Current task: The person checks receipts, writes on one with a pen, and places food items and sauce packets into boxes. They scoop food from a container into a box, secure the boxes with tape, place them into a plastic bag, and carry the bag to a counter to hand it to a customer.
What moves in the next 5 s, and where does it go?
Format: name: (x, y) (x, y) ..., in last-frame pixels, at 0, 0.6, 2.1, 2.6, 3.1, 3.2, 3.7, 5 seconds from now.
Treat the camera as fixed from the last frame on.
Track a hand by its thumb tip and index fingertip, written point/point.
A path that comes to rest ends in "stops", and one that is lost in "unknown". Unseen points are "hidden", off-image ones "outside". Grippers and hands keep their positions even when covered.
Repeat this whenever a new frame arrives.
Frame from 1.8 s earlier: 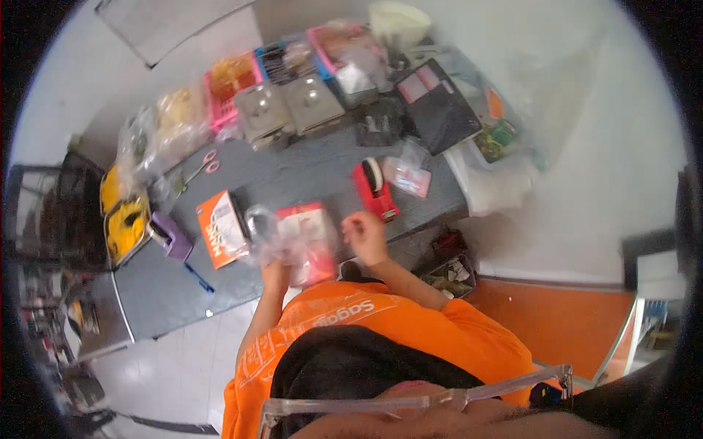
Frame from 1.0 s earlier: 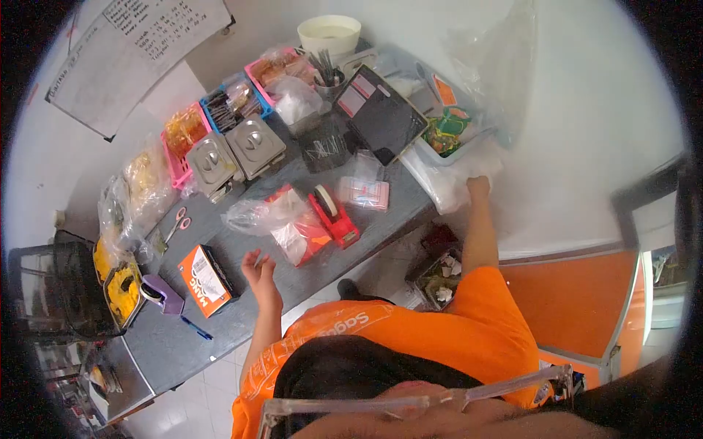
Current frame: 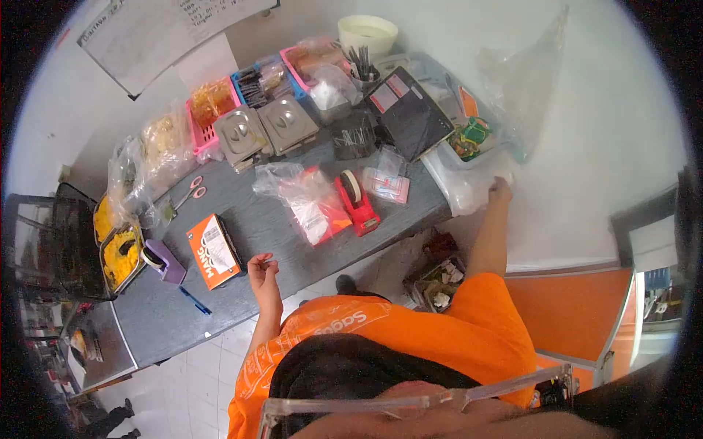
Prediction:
clear plastic carrier bag: (478, 189) (272, 228) (241, 269) (223, 317) (203, 318) (194, 320) (230, 345) (214, 338)
left hand: (273, 264)/(264, 256) (255, 271)/(252, 251) (247, 302)/(242, 293) (165, 352)/(172, 362) (181, 343)/(172, 343) (169, 356)/(162, 357) (190, 382)/(191, 381) (202, 382)/(198, 376)
right hand: (496, 178)/(504, 181) (285, 307)/(273, 299) (246, 292)/(244, 288) (296, 219)/(315, 235) (244, 284)/(230, 280) (243, 270)/(233, 267) (284, 297)/(274, 293) (203, 286)/(193, 265)

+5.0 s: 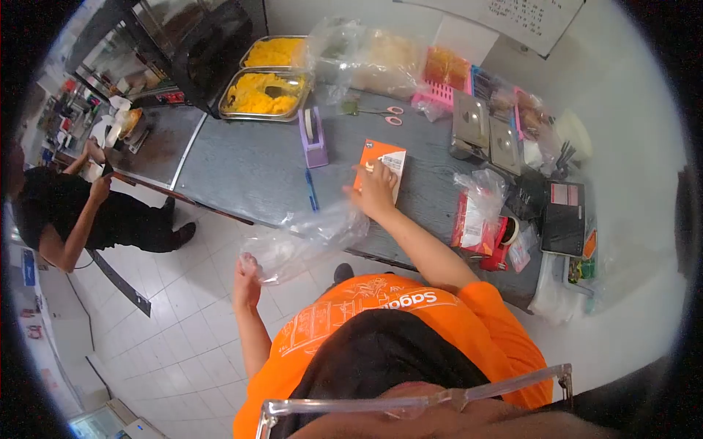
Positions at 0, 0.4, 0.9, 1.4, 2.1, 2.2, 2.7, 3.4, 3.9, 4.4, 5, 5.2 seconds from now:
orange food box with white lettering: (380, 171) (400, 184) (390, 237) (387, 240) (391, 233) (390, 234) (415, 218) (398, 234) (401, 237) (403, 239) (437, 244) (437, 249)
clear plastic carrier bag: (305, 239) (338, 242) (344, 227) (387, 233) (390, 231) (390, 233) (401, 226) (388, 241) (402, 237) (401, 241) (447, 225) (440, 237)
small clear sauce packet: hidden hidden hidden hidden (426, 110) (425, 110) (393, 257) hidden hidden hidden hidden hidden
left hand: (252, 264)/(249, 255) (289, 256)/(284, 246) (345, 216)/(340, 213) (348, 208)/(339, 203) (358, 254)/(345, 235) (361, 256)/(350, 241) (388, 251)/(392, 248) (355, 229)/(349, 227) (354, 215)/(349, 217) (362, 233)/(363, 233) (373, 226)/(381, 196) (431, 245)/(433, 208)
right hand: (352, 193)/(360, 170) (408, 213)/(423, 170) (416, 270)/(406, 222) (430, 219)/(432, 214) (420, 125)/(421, 112) (416, 125)/(419, 113) (400, 274)/(398, 258) (435, 230)/(441, 221) (465, 232)/(466, 233) (451, 245)/(446, 235) (520, 196)/(511, 189) (448, 211)/(445, 187)

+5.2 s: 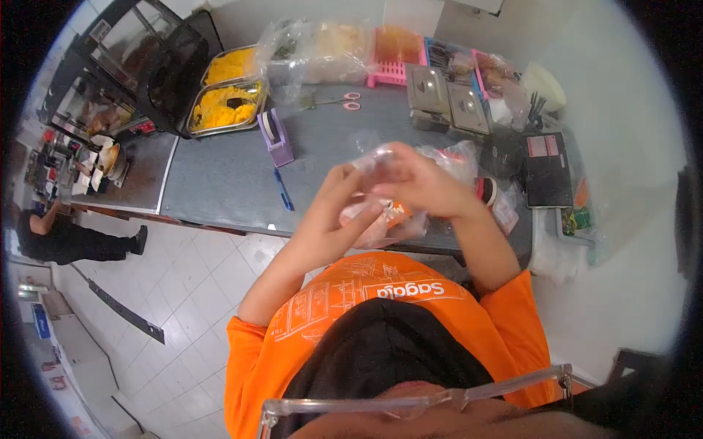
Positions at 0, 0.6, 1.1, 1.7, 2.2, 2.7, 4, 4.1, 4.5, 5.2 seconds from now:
orange food box with white lettering: (384, 214) (367, 193) (401, 194) (374, 207) (385, 208) (389, 208) (401, 204) (401, 202) (394, 205) (396, 206)
clear plastic carrier bag: (382, 200) (353, 206) (383, 183) (362, 201) (365, 203) (372, 203) (408, 218) (404, 212) (375, 203) (375, 207)
left hand: (371, 209)/(368, 172) (365, 212)/(349, 186) (368, 186)/(376, 185) (359, 207)/(357, 202) (371, 207)/(370, 206) (380, 210)/(377, 209) (399, 225)/(405, 215) (401, 224)/(406, 213) (372, 216)/(377, 214) (381, 221)/(384, 215)
right hand: (386, 173)/(380, 150) (327, 269)/(312, 257) (418, 189)/(400, 194) (495, 154)/(492, 149) (493, 162)/(489, 157) (499, 156)/(500, 152) (399, 228)/(398, 214) (400, 226)/(399, 214) (397, 227)/(395, 219) (396, 216)/(391, 209)

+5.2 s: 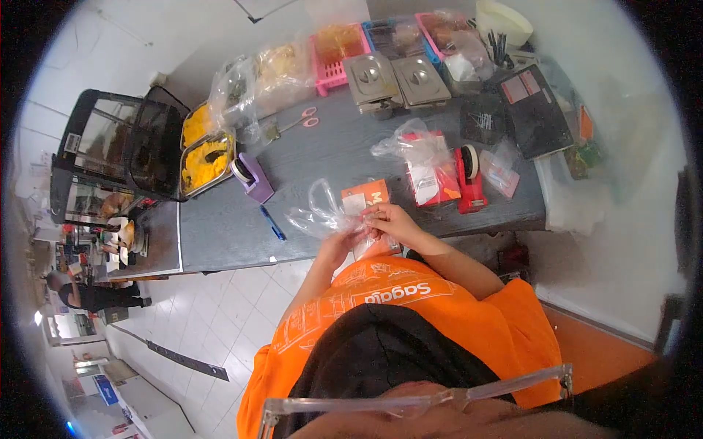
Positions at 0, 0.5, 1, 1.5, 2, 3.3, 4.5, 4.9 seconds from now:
orange food box with white lettering: (368, 211) (372, 217) (369, 193) stops
clear plastic carrier bag: (346, 218) (355, 219) (355, 189) stops
white printed receipt: hidden hidden hidden hidden hidden outside (523, 433) (518, 435)
left hand: (357, 230)/(361, 222) (356, 228)/(358, 222) (348, 197)/(350, 189) (330, 223)/(321, 217) (317, 223)/(311, 213) (468, 384)/(470, 384) outside outside
right hand: (368, 222)/(363, 216) (409, 221)/(410, 221) (478, 208)/(480, 208) (488, 202)/(493, 198) (477, 213)/(493, 204) outside outside outside

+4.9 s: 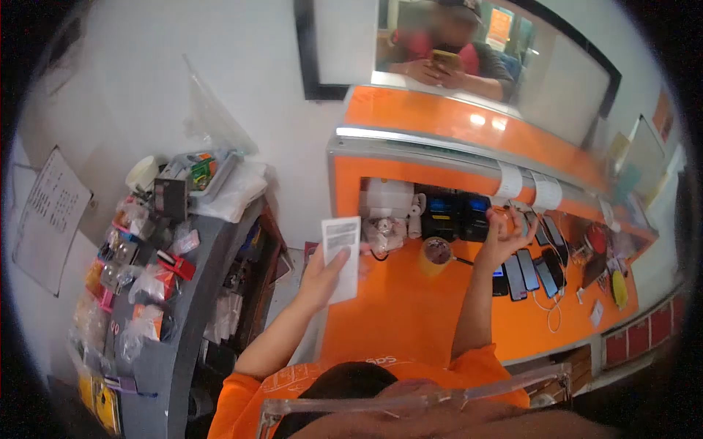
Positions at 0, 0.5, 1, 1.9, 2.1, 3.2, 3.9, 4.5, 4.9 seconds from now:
white printed receipt: (342, 257) (328, 293) (324, 290) (335, 294) (340, 293) (244, 282) (162, 311) (150, 295) (160, 284)
white printed receipt: (547, 192) (547, 192) (547, 192) (548, 198) (549, 201) (253, 297) (158, 296) (146, 268) (158, 264)
left hand: (345, 254)/(352, 242) (328, 298)/(335, 300) (322, 298)/(326, 295) (326, 301)/(330, 296) (329, 301)/(334, 294) (257, 289)/(254, 279) (161, 313)/(159, 306) (155, 288)/(153, 286) (165, 282)/(162, 284)
right hand: (492, 217)/(529, 215) (515, 207)/(552, 216) (545, 211)/(574, 227) (562, 202)/(589, 216) (565, 204)/(592, 216) (260, 275)/(277, 238) (150, 272)/(156, 246) (139, 246)/(141, 228) (145, 248)/(139, 235)

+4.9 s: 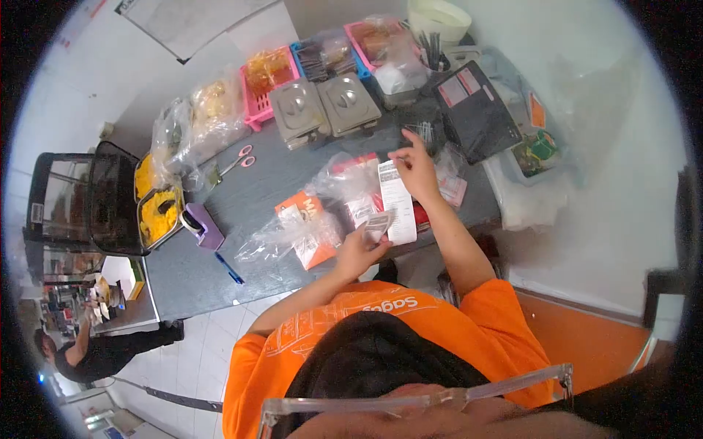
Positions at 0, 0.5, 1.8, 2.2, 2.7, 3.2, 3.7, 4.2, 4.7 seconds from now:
white printed receipt: (376, 227) (357, 210) (351, 211) (314, 239) (291, 253) (306, 256) (303, 254) (315, 237) (311, 233)
white printed receipt: (397, 202) (379, 200) (377, 198) stops
left hand: (387, 242)/(379, 231) (371, 224)/(362, 214) (366, 220)/(358, 214) (329, 248)/(331, 245) (304, 260)/(308, 258) (313, 256)/(317, 252) (317, 270)/(320, 263) (324, 262)/(330, 255) (332, 271)/(335, 255)
right hand: (397, 160)/(406, 133) (364, 156)/(362, 130) (384, 235)/(393, 234) (423, 219)/(423, 217) (431, 216)/(444, 199) (438, 230)/(451, 218) (290, 220)/(287, 181) (288, 193)/(273, 175) (330, 262)/(318, 247)

